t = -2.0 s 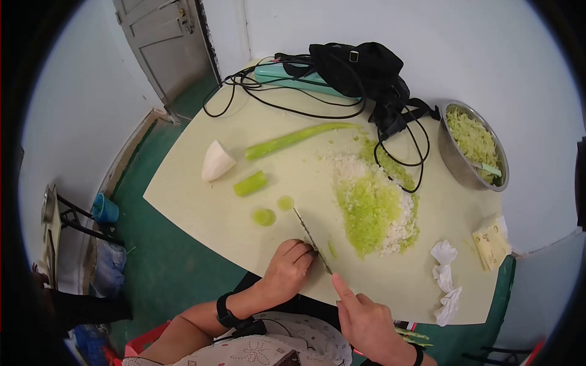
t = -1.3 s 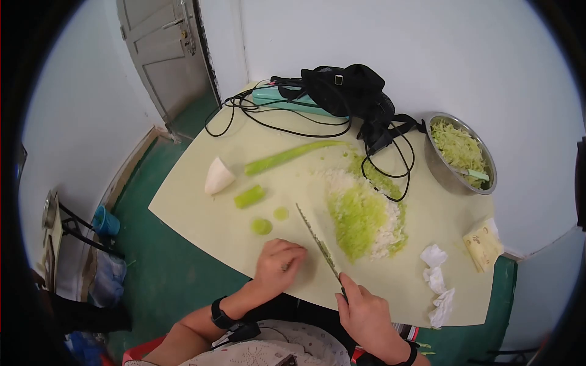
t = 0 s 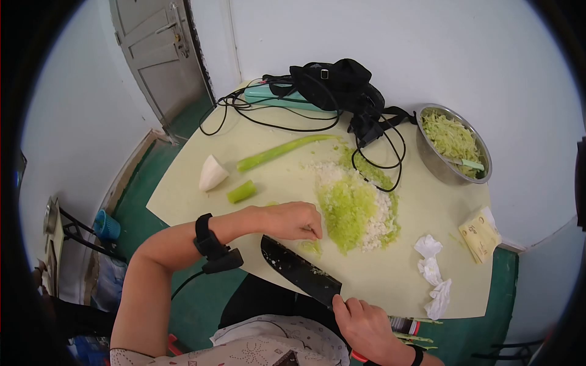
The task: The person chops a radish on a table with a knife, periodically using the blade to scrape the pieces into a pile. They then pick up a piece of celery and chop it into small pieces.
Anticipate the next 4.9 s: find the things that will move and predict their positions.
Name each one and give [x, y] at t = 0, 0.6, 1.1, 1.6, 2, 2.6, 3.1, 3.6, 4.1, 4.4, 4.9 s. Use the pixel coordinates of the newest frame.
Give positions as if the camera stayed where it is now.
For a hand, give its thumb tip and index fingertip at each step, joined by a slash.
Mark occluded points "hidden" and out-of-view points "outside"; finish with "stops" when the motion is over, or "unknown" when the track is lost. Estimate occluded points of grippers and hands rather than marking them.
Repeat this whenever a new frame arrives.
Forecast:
black kitchen knife: [317, 284] [368, 261] [337, 252] [325, 256] [328, 256] [336, 267] [333, 276] [340, 256] [354, 251] [357, 258] [348, 263]
left hand: [311, 240]/[317, 239] [305, 253]/[319, 246] [310, 251]/[309, 241] [306, 249]/[308, 239] [304, 248]/[305, 235] [305, 248]/[305, 241] [305, 245]/[304, 233] [303, 245]/[305, 235] [313, 230]/[312, 229] [314, 227]/[313, 225] [299, 235]/[299, 232]
right hand: [345, 314]/[341, 296] [380, 304]/[388, 290] [348, 291]/[353, 273] [338, 293]/[341, 271] [341, 294]/[346, 273] [348, 304]/[355, 283] [345, 310]/[349, 288] [353, 292]/[355, 269] [364, 294]/[369, 270] [362, 300]/[372, 277] [355, 303]/[364, 278]

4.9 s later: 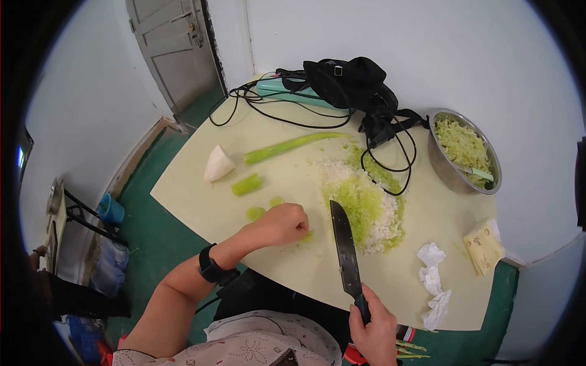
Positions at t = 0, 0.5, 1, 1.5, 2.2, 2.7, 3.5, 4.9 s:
black kitchen knife: [349, 265] [327, 257] [320, 252] [320, 253] [311, 244] [310, 246] [307, 238] [311, 238]
left hand: [302, 232]/[301, 229] [305, 243]/[308, 234] [305, 242]/[305, 234] [304, 242]/[306, 236] [303, 243]/[305, 237] [302, 245]/[305, 239] stops
right hand: [352, 307]/[363, 282] [336, 297]/[339, 268] [327, 296]/[329, 267] [323, 301]/[326, 268] [322, 286]/[323, 256] [318, 294]/[316, 262] [315, 287]/[316, 257] [318, 282]/[321, 252]

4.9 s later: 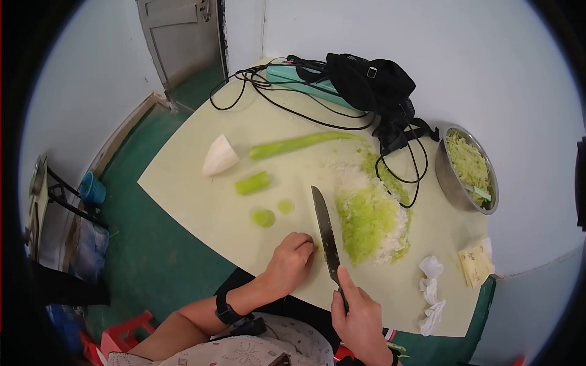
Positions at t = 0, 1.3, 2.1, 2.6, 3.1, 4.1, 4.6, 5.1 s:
black kitchen knife: [331, 252] [327, 254] [321, 249] [325, 254] [323, 248] [326, 247] [321, 249] [318, 248]
right hand: [336, 297]/[341, 267] [333, 297]/[338, 267] [332, 290]/[334, 261] [333, 298]/[337, 268] [331, 290]/[336, 262] [330, 293]/[337, 262] [328, 288]/[334, 260] [325, 286]/[332, 258]

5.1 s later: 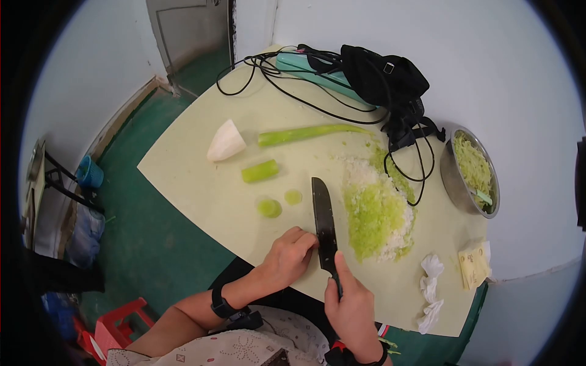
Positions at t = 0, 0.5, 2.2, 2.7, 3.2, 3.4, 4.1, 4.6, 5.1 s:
black kitchen knife: [327, 242] [324, 246] [349, 240] [345, 240] [348, 238] [348, 237] [347, 237] [378, 232] [388, 225]
thin green vegetable strips: [314, 247] [312, 248] [338, 236] hidden hidden hidden hidden hidden hidden
left hand: [309, 247]/[316, 244] [300, 235]/[304, 222] [312, 248]/[316, 241] [313, 247]/[317, 241] [314, 248]/[318, 243] [313, 248]/[317, 242] [310, 244]/[316, 239] [312, 244]/[317, 235] [313, 246]/[315, 241]
right hand: [331, 282]/[341, 253] [328, 287]/[334, 258] [348, 276]/[358, 248] [345, 278]/[353, 250] [347, 275]/[357, 246] [349, 275]/[357, 245] [347, 276]/[358, 246] [388, 261]/[394, 234] [390, 255]/[401, 227]

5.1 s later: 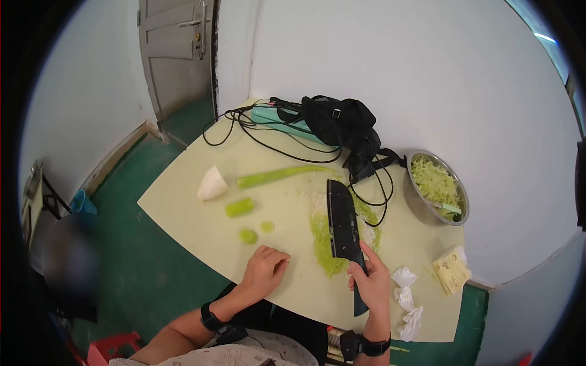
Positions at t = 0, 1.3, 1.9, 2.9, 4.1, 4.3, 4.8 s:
black kitchen knife: [347, 242] [354, 245] [325, 261] [305, 262] [302, 258] [301, 254] [299, 252]
thin round green vegetable slice: [267, 227] hidden hidden [297, 258] hidden hidden [299, 259]
left hand: [284, 263]/[285, 259] [276, 244]/[279, 240] [284, 253]/[288, 246] [292, 268]/[298, 261] stops
right hand: [352, 266]/[359, 242] [344, 276]/[351, 261] [325, 288]/[328, 276] [314, 300]/[317, 277] [309, 298]/[308, 267] stops

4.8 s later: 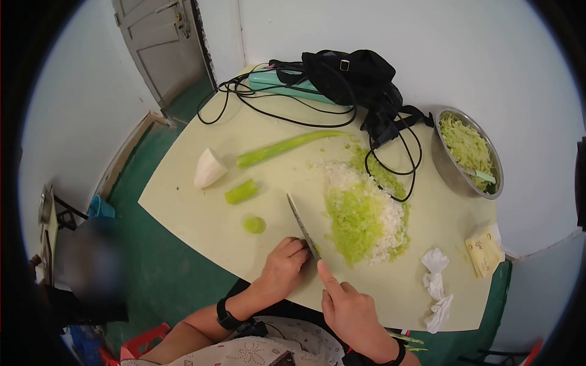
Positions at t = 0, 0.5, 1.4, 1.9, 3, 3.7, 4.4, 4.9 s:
black kitchen knife: [311, 245] [310, 246] [312, 261] [310, 255] [311, 251] [342, 250] [349, 252] [365, 254]
left hand: [303, 262]/[313, 250] [304, 261]/[313, 252] [300, 263]/[305, 255] [300, 261]/[305, 255] [300, 261]/[305, 255] [307, 254]/[311, 249] [298, 208]/[330, 222] [308, 225]/[318, 217]
right hand: [326, 295]/[323, 261] [323, 294]/[320, 260] [326, 308]/[322, 275] [324, 307]/[322, 272] [321, 293]/[323, 259] [343, 285]/[354, 254] [361, 286]/[364, 253] [369, 285]/[377, 255]

